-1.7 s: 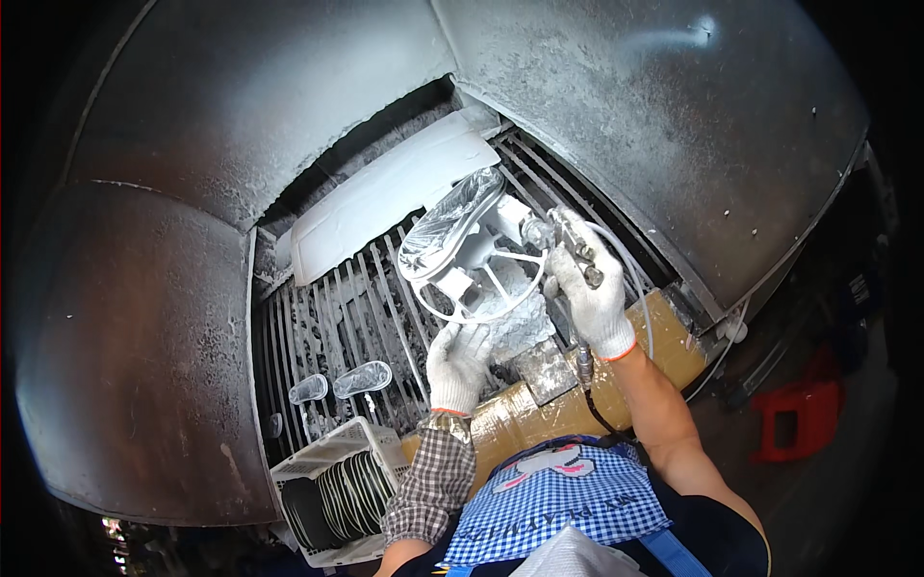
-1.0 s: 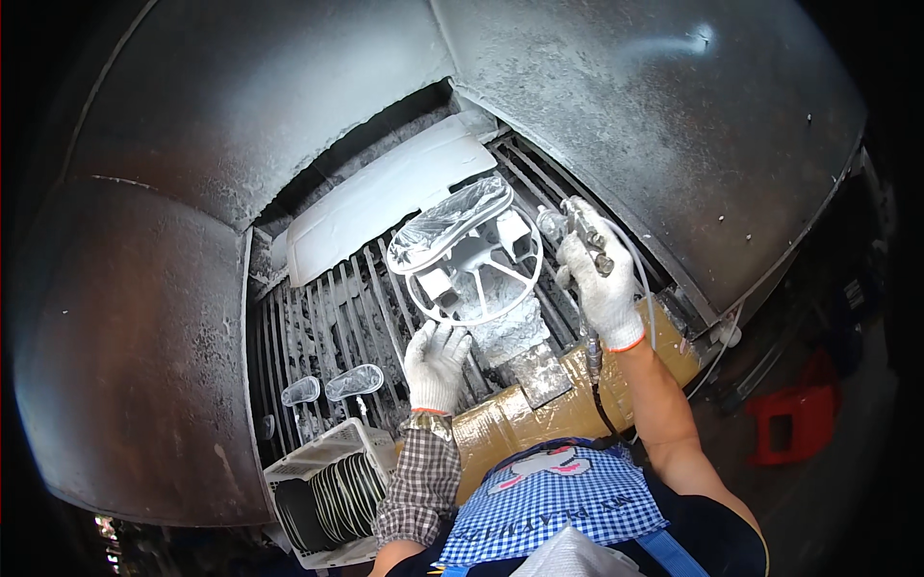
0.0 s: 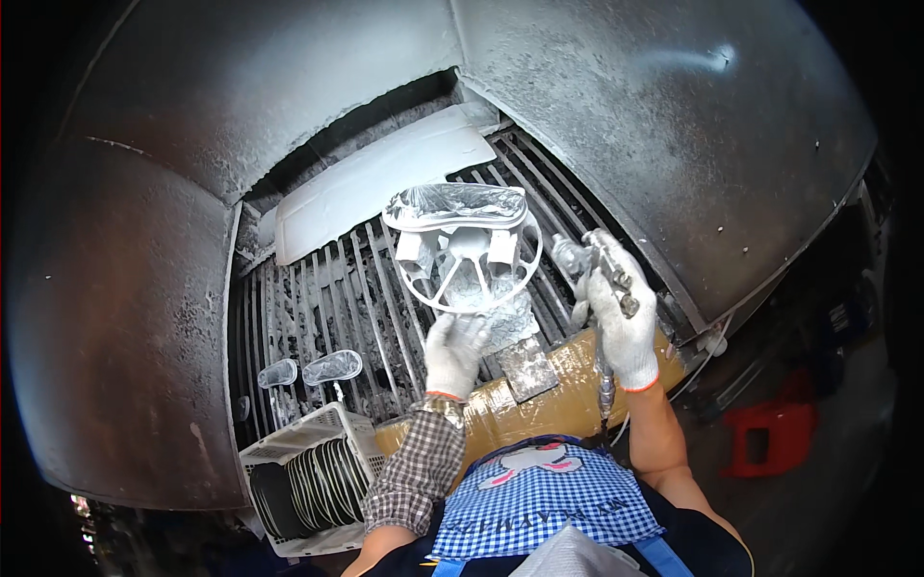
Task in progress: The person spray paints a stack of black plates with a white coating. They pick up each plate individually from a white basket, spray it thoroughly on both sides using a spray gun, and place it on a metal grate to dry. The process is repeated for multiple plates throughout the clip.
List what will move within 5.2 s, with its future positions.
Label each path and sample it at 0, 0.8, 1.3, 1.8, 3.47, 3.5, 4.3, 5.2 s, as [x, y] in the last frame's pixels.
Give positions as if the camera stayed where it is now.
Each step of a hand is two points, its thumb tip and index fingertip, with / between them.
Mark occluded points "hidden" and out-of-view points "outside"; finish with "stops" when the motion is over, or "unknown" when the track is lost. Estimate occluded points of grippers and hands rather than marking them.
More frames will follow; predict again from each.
metal spray gun: [599, 265] [602, 280] [579, 288] [566, 242] [613, 325] [615, 325] [616, 356] [578, 368]
film-covered oval plate, white rim: [455, 206] [459, 208] [456, 210] [453, 211] [450, 206] [450, 206] [449, 208] [363, 338]
left hand: [446, 316]/[457, 314] [412, 316]/[429, 311] [376, 300]/[391, 290] [362, 280]/[380, 270] [499, 292]/[516, 287] [501, 292]/[518, 287] [467, 210]/[475, 215] [373, 335]/[376, 330]
right hand: [591, 279]/[594, 238] [600, 295]/[595, 254] [572, 304]/[566, 265] [557, 251]/[554, 218] [612, 327]/[613, 298] [611, 329]/[614, 299] [611, 366]/[612, 338] [572, 376]/[569, 354]

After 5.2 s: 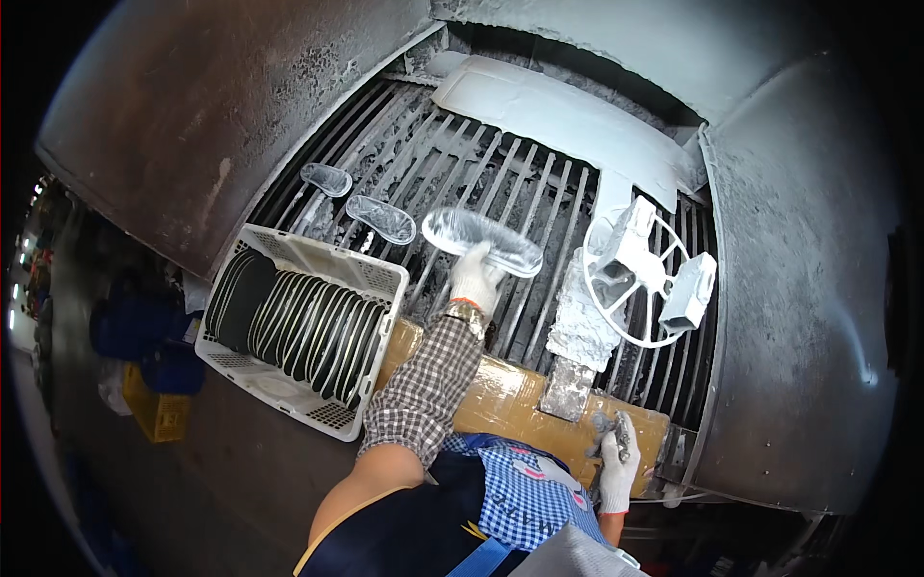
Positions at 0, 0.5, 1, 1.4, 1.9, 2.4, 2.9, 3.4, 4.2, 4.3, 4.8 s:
metal spray gun: [615, 433] [613, 429] [597, 415] [566, 396] [558, 397] [555, 399] [557, 400] [564, 406] [582, 422] [585, 424] [586, 429]
film-covered oval plate, white rim: [482, 241] [482, 244] [460, 234] stops
film-covered oval plate: hidden hidden hidden hidden hidden hidden [271, 299] [325, 306] [350, 325] [346, 326] [325, 315]
left hand: [484, 243]/[487, 241] [480, 243]/[488, 247] [464, 277]/[474, 276] [273, 312]/[243, 298] [250, 313]/[212, 298] [248, 319]/[224, 301] [275, 341]/[247, 317] [342, 360]/[320, 335] [354, 377]/[311, 343] [345, 369]/[307, 342] [303, 351]/[302, 335]
right hand: [609, 435]/[616, 416] [609, 431]/[617, 413] [591, 422]/[597, 400] [569, 408]/[577, 384] [558, 413]/[564, 386] [553, 411]/[559, 385] [553, 415]/[559, 391] [559, 421]/[565, 395] [575, 431]/[581, 407] [579, 431]/[586, 406] [578, 437]/[588, 410]

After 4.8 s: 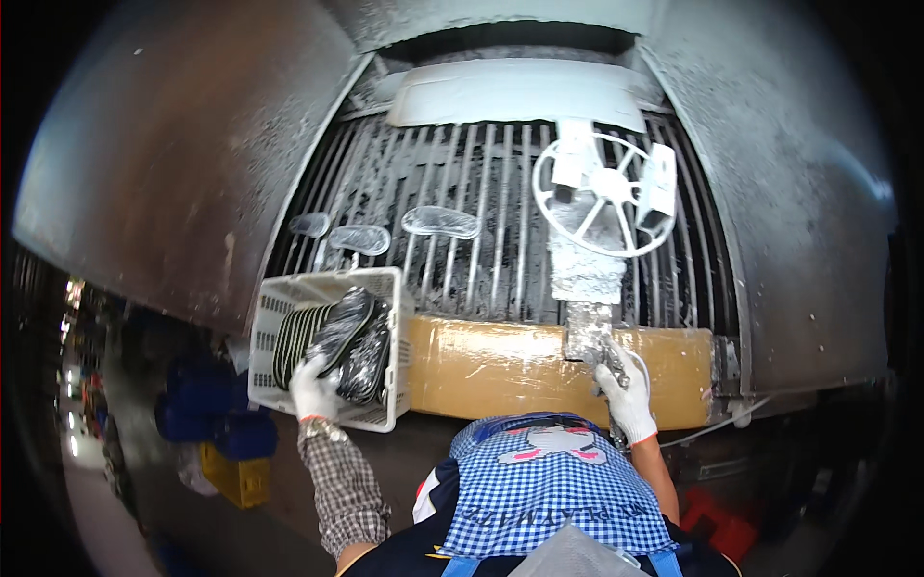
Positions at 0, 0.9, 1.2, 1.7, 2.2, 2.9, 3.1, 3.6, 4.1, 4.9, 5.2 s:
metal spray gun: [608, 361] [617, 356] [617, 357] [615, 349] [657, 344] [658, 374] [656, 373] [655, 371] [664, 370] [638, 253] [647, 237]
film-covered oval plate: [339, 329] [600, 307] [610, 300] [613, 292] [599, 270] [620, 142] [619, 147] [613, 149] stops
left hand: [329, 364]/[326, 351] [544, 323]/[581, 304] [557, 320]/[593, 304] [554, 312]/[591, 294] [555, 278]/[551, 242] [573, 111]/[573, 97] [576, 114]/[568, 102] [566, 122]/[555, 114] [531, 211]/[529, 213] [604, 242]/[615, 247] [613, 253]/[622, 246]
right hand: [601, 370]/[606, 341] [604, 370]/[630, 323] [595, 368]/[622, 318] [600, 359]/[618, 314] [645, 347]/[661, 323] [647, 375]/[662, 354] [646, 375]/[661, 354] [644, 373]/[657, 350] [653, 374]/[666, 351] [629, 274]/[636, 217] [637, 252]/[646, 207]

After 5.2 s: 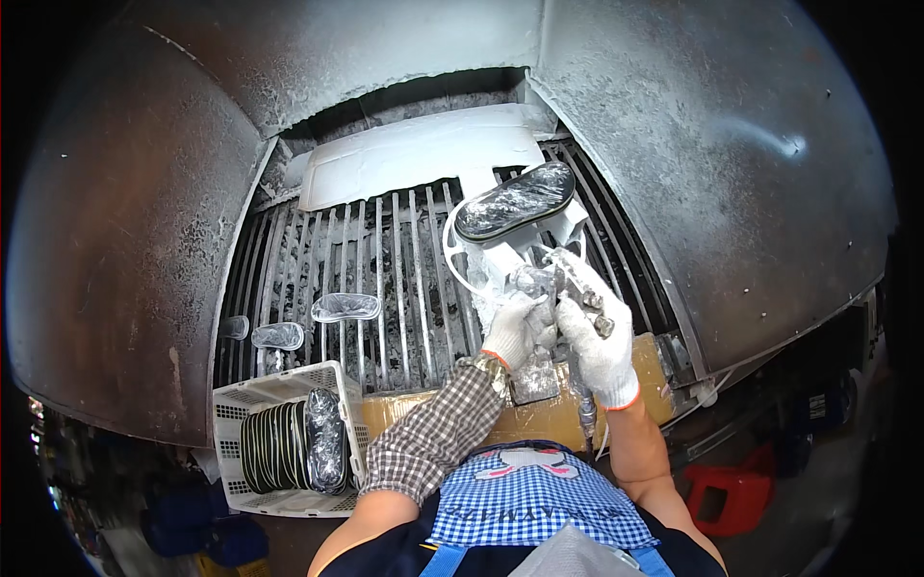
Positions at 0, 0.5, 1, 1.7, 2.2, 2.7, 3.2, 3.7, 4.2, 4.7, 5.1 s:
metal spray gun: [566, 288] [597, 271] [619, 265] [640, 268] [654, 275] [658, 294] [654, 297] [621, 295] [612, 269] [622, 254] [641, 253]
left hand: [539, 301]/[547, 291] [532, 295]/[543, 288] [520, 298]/[531, 291] [475, 297]/[491, 292] [447, 283]/[460, 283] [479, 301]/[489, 298] [487, 301]/[501, 293] [449, 292]/[463, 286] [432, 276]/[442, 274] [421, 262]/[433, 264] [422, 269]/[438, 273]
right hand: [559, 306]/[559, 260] [592, 284]/[591, 254] [617, 272]/[616, 241] [638, 272]/[636, 244] [653, 277]/[652, 249] [656, 303]/[656, 271] [653, 307]/[651, 274] [617, 302]/[610, 270] [604, 277]/[603, 247] [617, 259]/[618, 232] [632, 257]/[640, 229]

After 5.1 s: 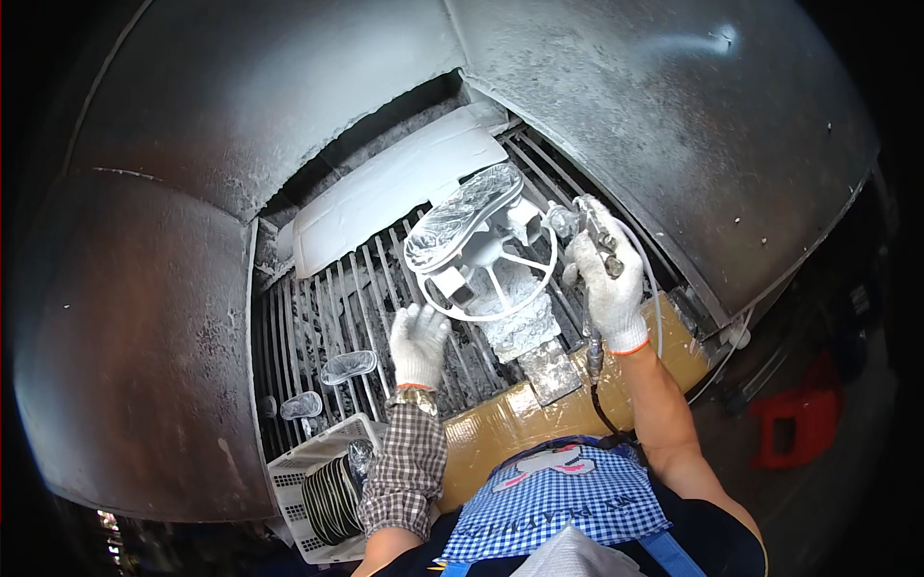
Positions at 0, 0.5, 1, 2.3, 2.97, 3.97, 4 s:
metal spray gun: [588, 231] [556, 260] [596, 245] [615, 287] [570, 275] [561, 287] [561, 288]
left hand: [400, 311]/[417, 310] [469, 323]/[485, 307] [449, 322]/[462, 314] [445, 321]/[465, 307] [393, 308]/[412, 297] [457, 320]/[470, 308] [455, 319]/[469, 307]
right hand: [576, 241]/[581, 203] [548, 274]/[546, 234] [588, 257]/[586, 222] [615, 301]/[607, 263] [563, 286]/[558, 249] [559, 306]/[553, 257] [560, 308]/[553, 258]

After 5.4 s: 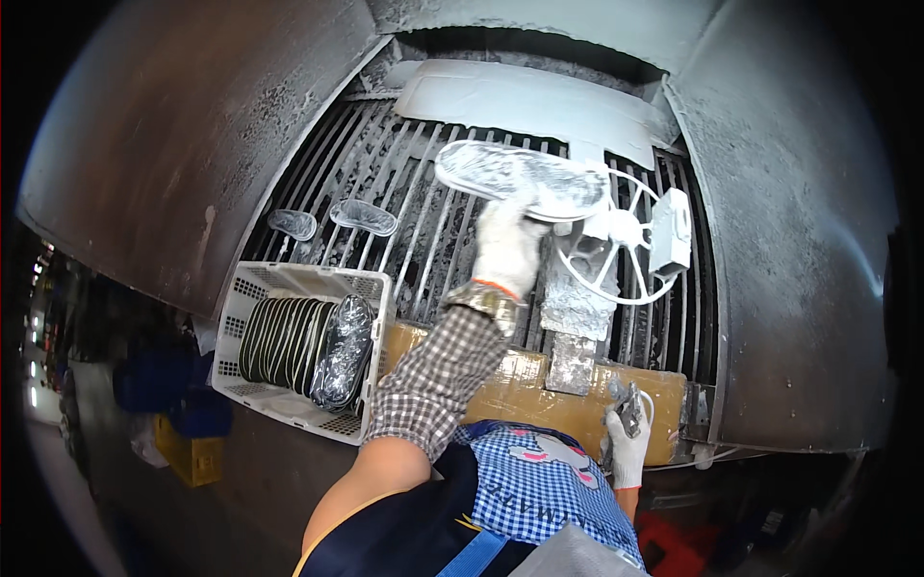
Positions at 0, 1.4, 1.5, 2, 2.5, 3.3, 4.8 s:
metal spray gun: [627, 405] [609, 396] [605, 395] [601, 393] [602, 395] [621, 401] [605, 388]
film-covered oval plate: [521, 179] [439, 249] stops
film-covered black oval plate: [342, 351] [342, 351] [342, 351] [348, 348] [338, 336] [455, 302] [605, 339]
left hand: [524, 191]/[532, 177] [459, 334]/[453, 314] [419, 343]/[409, 318] [360, 407]/[313, 370] [330, 373]/[300, 350] [417, 330]/[414, 298] [550, 348]/[584, 336]
right hand: [612, 414]/[622, 394] [595, 405]/[599, 394] [592, 404]/[596, 392] [587, 400]/[591, 394] [590, 401]/[593, 394] [609, 411]/[632, 372] [589, 401]/[617, 353]

